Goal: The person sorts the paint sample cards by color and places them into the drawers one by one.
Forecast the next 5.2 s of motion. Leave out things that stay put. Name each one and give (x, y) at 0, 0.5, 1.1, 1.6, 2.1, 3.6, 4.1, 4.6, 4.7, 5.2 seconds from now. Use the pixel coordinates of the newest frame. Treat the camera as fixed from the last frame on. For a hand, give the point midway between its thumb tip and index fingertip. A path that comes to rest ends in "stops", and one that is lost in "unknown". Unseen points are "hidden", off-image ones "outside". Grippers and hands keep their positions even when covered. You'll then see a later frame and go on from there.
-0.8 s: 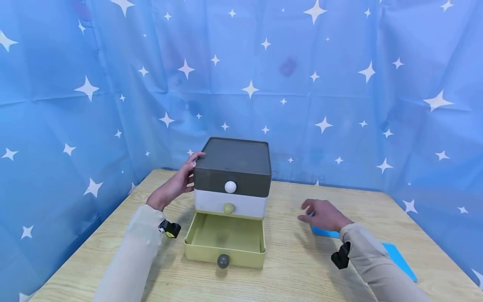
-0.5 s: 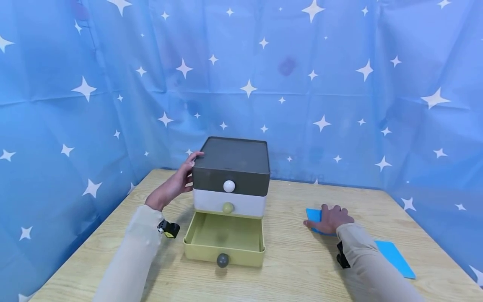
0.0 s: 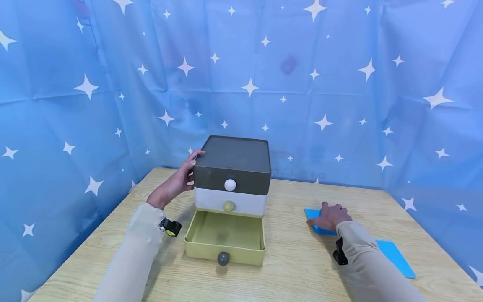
blue paint sample card: (321, 222) (318, 219) (290, 222) (248, 232) (237, 233) (227, 230) stops
blue paint sample card: (394, 258) (394, 258) (394, 258) (394, 258) (394, 258) (394, 258) (374, 251) (357, 246) (350, 243) (310, 236)
right hand: (323, 214) (320, 212) (293, 219) (254, 235) (241, 232) unknown

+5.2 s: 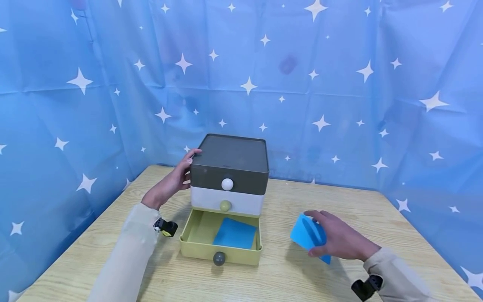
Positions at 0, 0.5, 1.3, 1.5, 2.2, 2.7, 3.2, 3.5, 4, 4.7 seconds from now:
blue paint sample card: (310, 237) (287, 237) (251, 236) (244, 233) (241, 233) (241, 231) (236, 233) (236, 233) (236, 233) hidden
right hand: (312, 233) (289, 235) (256, 241) (249, 240) (249, 238) (251, 239) (242, 245) (231, 263) (226, 265) unknown

